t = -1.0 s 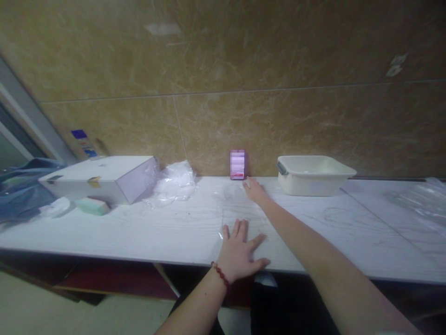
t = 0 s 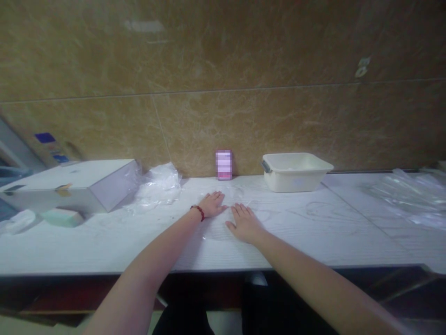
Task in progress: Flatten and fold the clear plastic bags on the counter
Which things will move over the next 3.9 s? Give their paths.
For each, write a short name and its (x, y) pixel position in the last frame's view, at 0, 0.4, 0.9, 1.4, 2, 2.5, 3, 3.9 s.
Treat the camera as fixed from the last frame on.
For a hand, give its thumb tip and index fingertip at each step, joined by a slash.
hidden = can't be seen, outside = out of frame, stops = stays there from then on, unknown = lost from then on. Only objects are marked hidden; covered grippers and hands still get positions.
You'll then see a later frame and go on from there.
clear plastic bag: (225, 212) (224, 211) (224, 211) (231, 212) stops
left hand: (227, 207)/(224, 195) (220, 198)/(219, 189) (213, 224)/(211, 203) (221, 217)/(217, 203) (245, 234)/(241, 210) (250, 239)/(244, 210) (238, 198)/(238, 196) (236, 210)/(235, 208)

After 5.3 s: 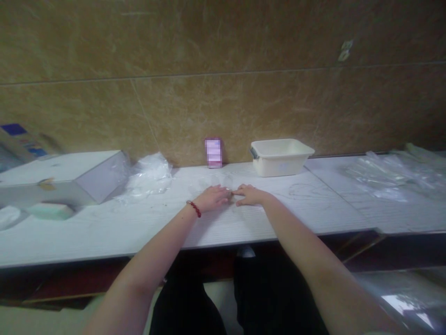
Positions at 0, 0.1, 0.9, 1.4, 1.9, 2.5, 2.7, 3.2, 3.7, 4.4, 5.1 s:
clear plastic bag: (224, 198) (224, 199) (211, 200) stops
left hand: (225, 201)/(229, 193) (225, 208)/(229, 199) (189, 188)/(186, 190) (181, 186)/(183, 186) (191, 189)/(186, 192) (200, 196)/(196, 193) (199, 198)/(197, 192) (197, 201)/(198, 195) (198, 200)/(198, 192) (198, 202)/(199, 192) (199, 192)/(202, 190)
right hand: (237, 206)/(231, 193) (237, 207)/(231, 193) (215, 185)/(214, 184) (192, 185)/(190, 184) (189, 183)/(189, 184) (206, 186)/(199, 181) (211, 190)/(206, 191) (213, 191)/(207, 193) (215, 190)/(210, 192) (213, 191)/(210, 192) (217, 188)/(212, 192)

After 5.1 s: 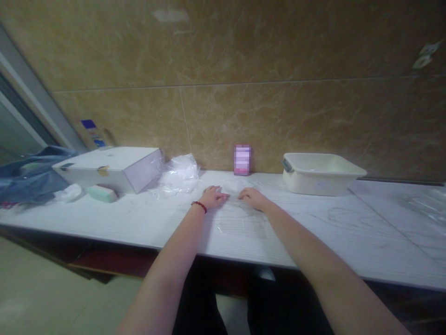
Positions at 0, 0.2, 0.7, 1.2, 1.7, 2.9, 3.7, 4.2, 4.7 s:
clear plastic bag: (238, 210) (238, 210) (238, 209) (238, 209) (237, 210) (239, 217) (233, 219) (233, 222) (236, 212)
left hand: (226, 198)/(228, 195) (225, 199)/(227, 195) (224, 198)/(226, 193) (225, 200)/(226, 194) (220, 199)/(224, 194) (224, 225)/(225, 226) (208, 217)/(208, 222) (220, 232)/(222, 226) (221, 211)/(219, 213)
right hand: (244, 196)/(238, 199) (240, 197)/(240, 200) (242, 197)/(241, 196) (241, 198)/(242, 197) (258, 227)/(253, 220) (256, 251)/(247, 225) (243, 255)/(229, 226) (247, 230)/(237, 227) (250, 207)/(251, 205)

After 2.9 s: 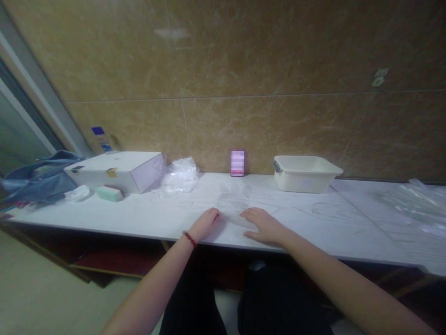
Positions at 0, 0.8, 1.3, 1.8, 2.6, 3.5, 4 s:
left hand: (221, 217)/(223, 218) (207, 208)/(208, 213) (218, 221)/(219, 216) (219, 205)/(217, 208) (222, 204)/(221, 199) (236, 222)/(239, 213) (225, 209)/(223, 201)
right hand: (248, 236)/(241, 216) (238, 240)/(225, 217) (240, 219)/(232, 218) (244, 202)/(245, 201) unknown

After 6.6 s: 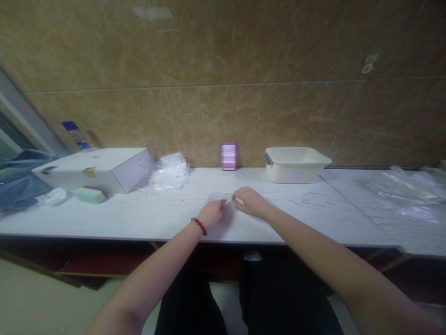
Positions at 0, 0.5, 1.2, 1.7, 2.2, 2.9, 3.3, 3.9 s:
clear plastic bag: (227, 202) (227, 185) (228, 192) (229, 195) (229, 196) (229, 188) stops
left hand: (225, 207)/(228, 202) (217, 178)/(222, 178) (221, 191)/(224, 183) (220, 190)/(223, 183) (213, 182)/(218, 187) (223, 191)/(221, 183) (223, 192)/(222, 183) (223, 193)/(225, 183)
right hand: (234, 202)/(232, 200) (242, 175)/(235, 181) (238, 189)/(233, 186) (239, 188)/(237, 186) (239, 188)/(241, 188) (236, 194)/(236, 183) (238, 192)/(241, 179) (239, 190)/(241, 186)

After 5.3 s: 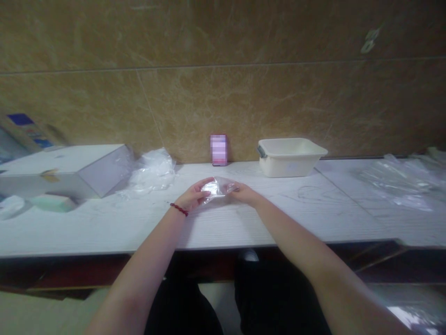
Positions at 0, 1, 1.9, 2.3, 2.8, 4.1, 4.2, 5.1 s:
clear plastic bag: (217, 189) (218, 187) (219, 189) (218, 184) (224, 193) (224, 209) (225, 209) (220, 212)
left hand: (211, 194)/(214, 179) (212, 196)/(214, 180) (210, 195)/(212, 179) (211, 192)/(210, 175) (217, 199)/(218, 185) (218, 209)/(222, 201) (221, 214)/(227, 204) (213, 220)/(218, 203)
right hand: (225, 194)/(223, 188) (229, 188)/(231, 183) (228, 187)/(232, 180) (227, 187)/(231, 185) (234, 193)/(237, 187) (237, 210)/(228, 213) (236, 212)/(227, 213) (225, 220)/(225, 203)

